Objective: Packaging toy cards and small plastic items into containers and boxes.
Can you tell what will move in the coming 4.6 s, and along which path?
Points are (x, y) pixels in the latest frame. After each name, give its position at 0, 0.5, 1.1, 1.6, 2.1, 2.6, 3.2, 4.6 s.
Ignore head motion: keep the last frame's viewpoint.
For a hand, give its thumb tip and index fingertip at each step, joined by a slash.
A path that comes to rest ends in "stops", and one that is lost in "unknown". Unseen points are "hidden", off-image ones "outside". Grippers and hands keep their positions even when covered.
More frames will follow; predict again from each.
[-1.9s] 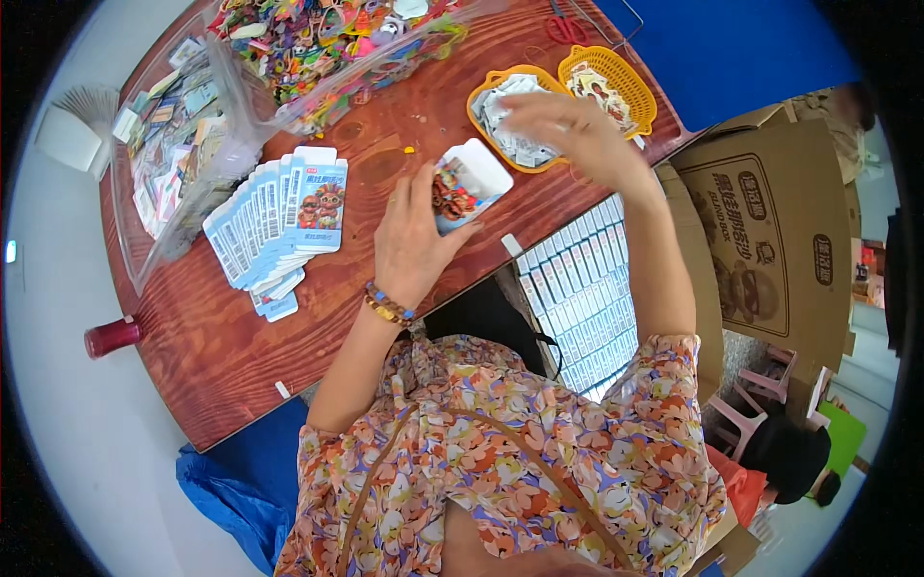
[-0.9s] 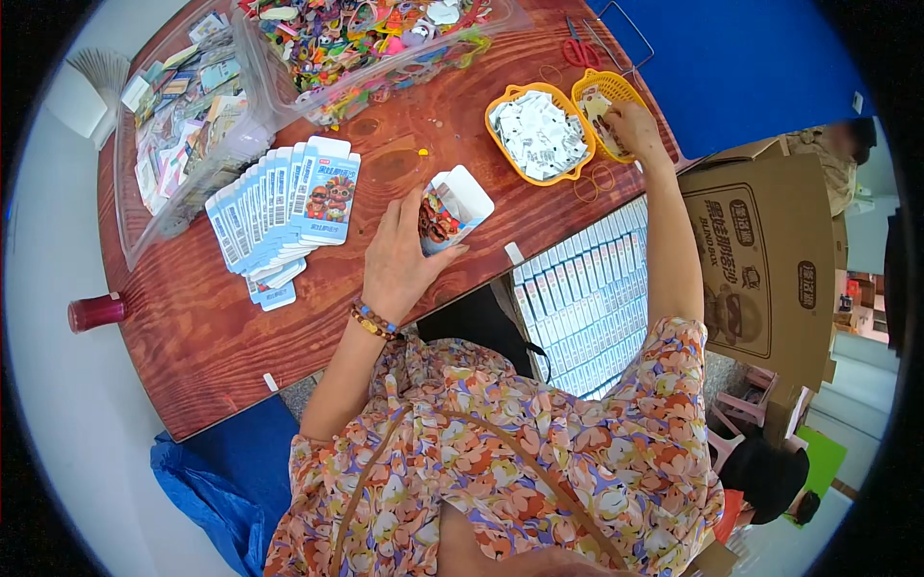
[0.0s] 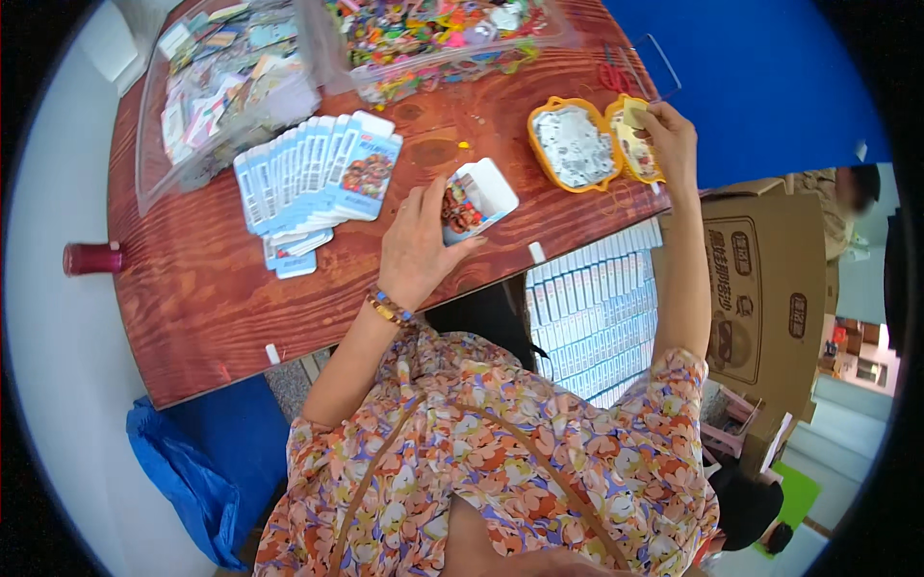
blue cartoon-printed toy box: (472, 202) (432, 202) (400, 187) (403, 241) (409, 253) (406, 252) (415, 266) (429, 272)
small cream picture card: (637, 118) (430, 181) (390, 172) hidden hidden hidden hidden hidden
left hand: (477, 241)/(442, 175) (459, 230)/(403, 171) (418, 213)/(356, 170) (390, 247)/(377, 203) (398, 258)/(382, 228) (395, 259)/(383, 227) (402, 262)/(389, 228) (414, 262)/(409, 227)
right hand: (634, 117)/(634, 118) (446, 179)/(433, 164) (422, 206)/(423, 172) (432, 220)/(423, 204) (431, 233)/(415, 219) (439, 239)/(428, 219) (432, 223)/(416, 207) (459, 259)/(446, 228)

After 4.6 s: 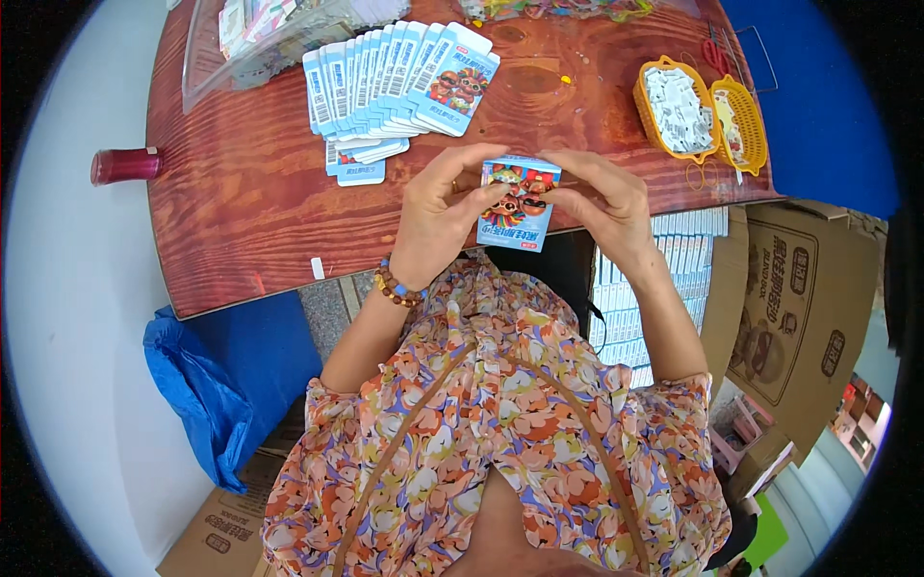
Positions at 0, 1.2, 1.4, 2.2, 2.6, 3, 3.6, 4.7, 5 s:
blue cartoon-printed toy box: (517, 203) (712, 258) (698, 247) hidden hidden hidden hidden hidden hidden
blue cartoon-printed toy box: (456, 82) (456, 82) (456, 82) (441, 69) (455, 120) (448, 122) (476, 159) (489, 193) (488, 193)
left hand: (503, 189)/(503, 150) (507, 210)/(515, 173) (407, 164)/(403, 129) (434, 89)/(410, 44) (446, 130)/(421, 83) (469, 160)/(412, 103) (471, 164)/(440, 109) (484, 196)/(454, 133) (486, 198)/(452, 130)
right hand: (552, 196)/(544, 159) (717, 270)/(724, 267) (698, 250)/(700, 248) (724, 164)/(725, 141) (485, 87)/(479, 89) (501, 84)/(497, 71) (511, 129)/(506, 104) (520, 141)/(497, 128) (521, 143)/(500, 128)

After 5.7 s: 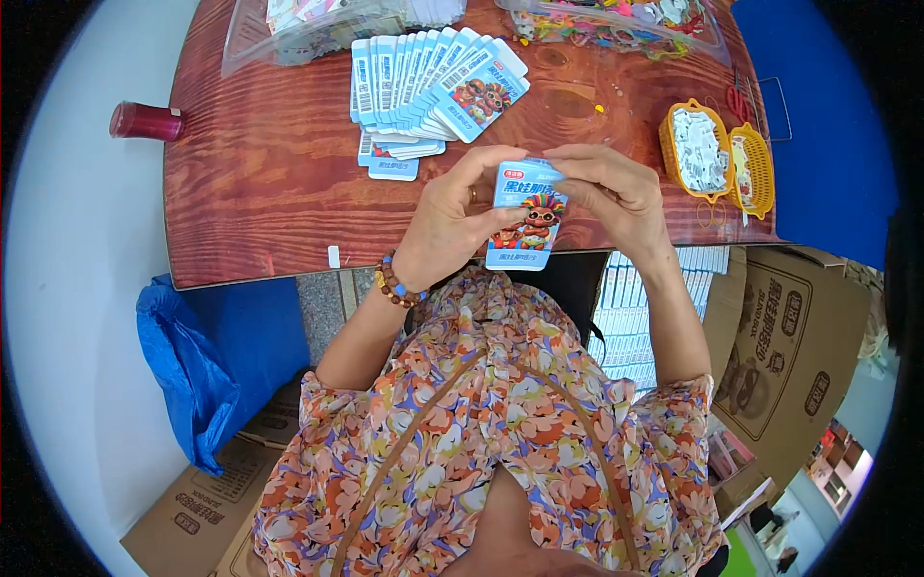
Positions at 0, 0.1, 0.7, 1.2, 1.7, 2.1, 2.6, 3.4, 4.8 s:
blue cartoon-printed toy box: (525, 212) (526, 211) (511, 149) (398, 152) (384, 165) (387, 167) (436, 98) (474, 104) (518, 77)
yellow-green card packet: hidden hidden hidden hidden outside outside outside (482, 91) hidden
left hand: (522, 211)/(524, 153) (523, 211)/(525, 155) (513, 190)/(443, 106) (449, 180)/(383, 126) (423, 195)/(364, 144) (428, 196)/(368, 145) (464, 136)/(398, 92) (495, 138)/(432, 74) (523, 113)/(483, 45)
right hand: (565, 185)/(556, 156) (564, 190)/(553, 166) (541, 136)/(517, 127) outside outside outside outside (534, 85)/(535, 59) (541, 42)/(537, 35)

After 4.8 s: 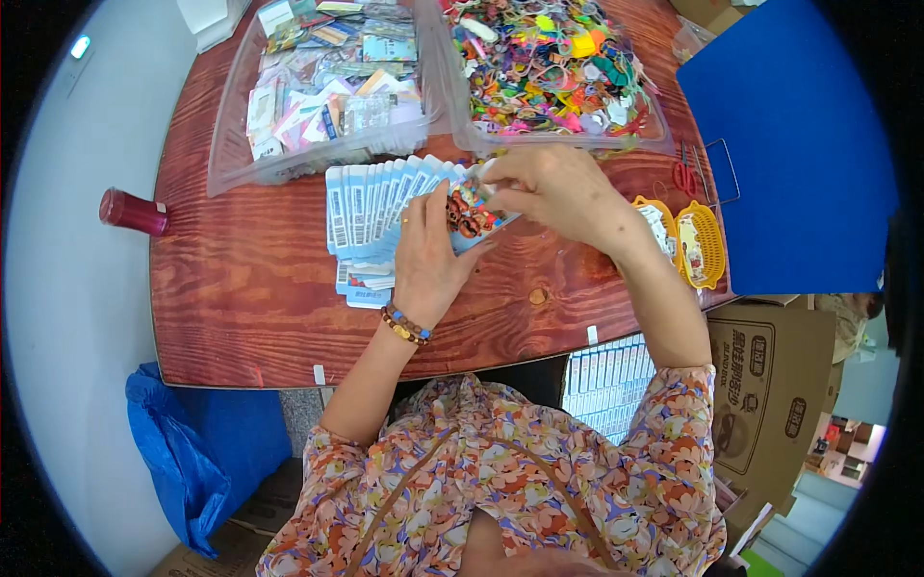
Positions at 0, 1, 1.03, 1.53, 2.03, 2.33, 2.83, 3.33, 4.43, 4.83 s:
blue cartoon-printed toy box: (476, 211) (470, 224) (471, 226) (476, 252) (495, 269) (552, 294) (573, 291) (579, 274) (586, 262) (574, 262)
small toy with pink cord loop: hidden (509, 189) (504, 198) (493, 234) hidden hidden hidden hidden hidden hidden
small white sachet: hidden hidden hidden hidden hidden hidden hidden (664, 229) (613, 257) hidden
left hand: (482, 243)/(444, 183) (482, 262)/(437, 202) (482, 264)/(438, 204) (484, 285)/(445, 223) (504, 303)/(474, 245) (552, 329)/(536, 265) (564, 326)/(559, 262) (569, 309)/(563, 243) (580, 297)/(569, 235) (578, 297)/(559, 235)
right hand: (496, 183)/(492, 173) (536, 159)/(534, 164) (528, 178)/(528, 182) (513, 225)/(516, 229) (621, 228)/(618, 217) (647, 241)/(653, 234) (641, 239)/(646, 230) (661, 235)/(654, 226) (627, 269)/(613, 247) (632, 251)/(632, 228)

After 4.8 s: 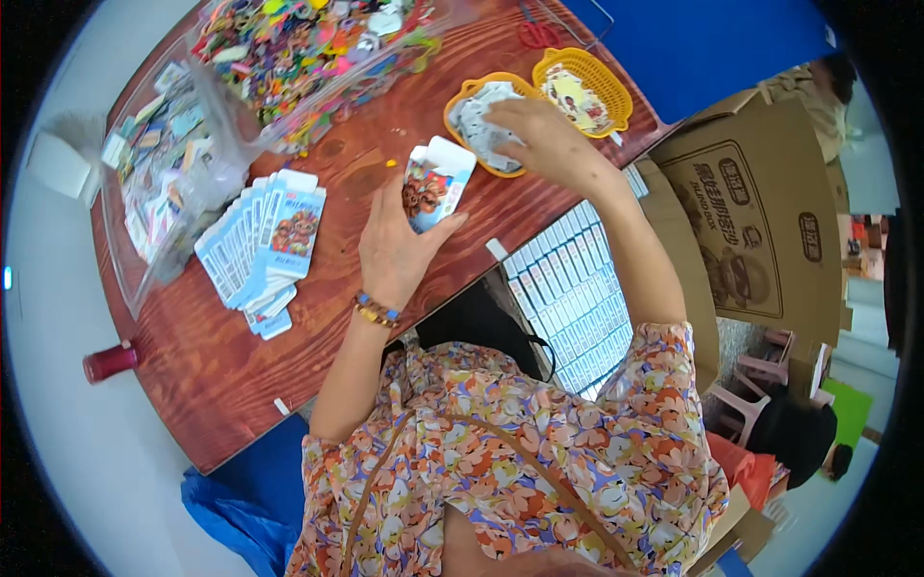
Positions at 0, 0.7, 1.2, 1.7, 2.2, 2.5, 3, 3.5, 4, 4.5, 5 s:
blue cartoon-printed toy box: (433, 188) (422, 195) (422, 208) (367, 218) (365, 251) (376, 272) (378, 298) (380, 306) (386, 309) (396, 303) (456, 313)
small cream picture card: hidden (576, 89) (428, 177) hidden hidden hidden hidden hidden hidden hidden hidden
left hand: (458, 220)/(402, 171) (455, 228)/(400, 179) (444, 241)/(385, 189) (407, 238)/(339, 207) (357, 263)/(326, 226) (369, 281)/(351, 248) (369, 299)/(357, 270) (373, 304)/(344, 270) (382, 305)/(345, 264) (381, 300)/(365, 266) (429, 317)/(425, 283)
right hand: (500, 140)/(488, 116) (586, 92)/(590, 92) (444, 170)/(444, 158) (403, 235)/(393, 198) (391, 233)/(374, 212) (394, 251)/(369, 236) (381, 262)/(365, 246) (384, 270)/(372, 268) (395, 277)/(372, 268) (415, 279)/(388, 256) (475, 311)/(461, 292)

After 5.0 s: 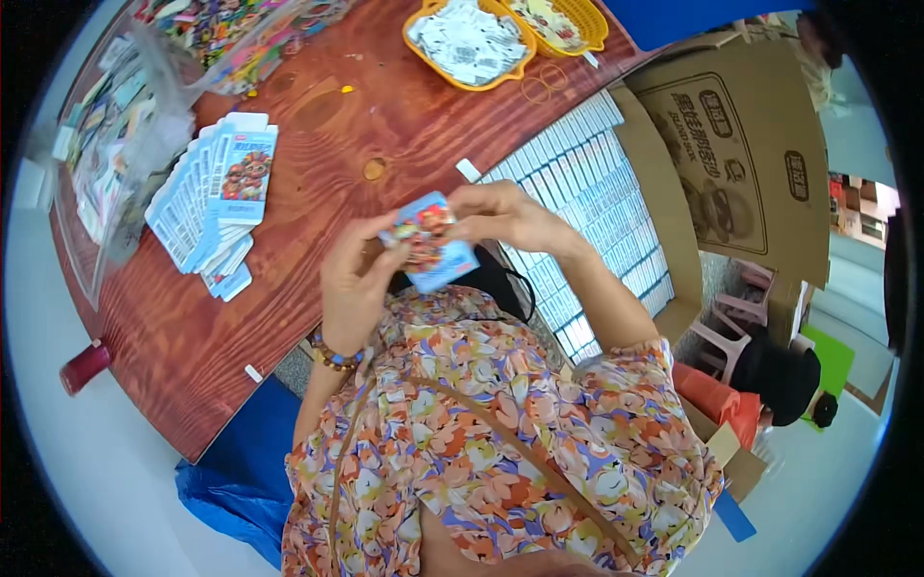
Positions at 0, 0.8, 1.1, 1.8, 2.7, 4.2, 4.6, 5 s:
blue cartoon-printed toy box: (244, 170) (244, 170) (252, 163) (285, 216) (299, 215) (334, 253) (336, 250) (340, 245)
left hand: (400, 248)/(394, 210) (273, 211)/(232, 192) (280, 189)/(220, 167) (319, 242)/(226, 212) (326, 222)/(283, 201) (331, 253)/(292, 215) (332, 249)/(291, 215) (334, 249)/(300, 200)
right hand: (452, 238)/(434, 219) (620, 161)/(620, 159) (640, 142)/(639, 140) (294, 168)/(281, 164) (323, 190)/(302, 166) (327, 200)/(306, 201) (332, 201)/(308, 197) (355, 199)/(325, 182)

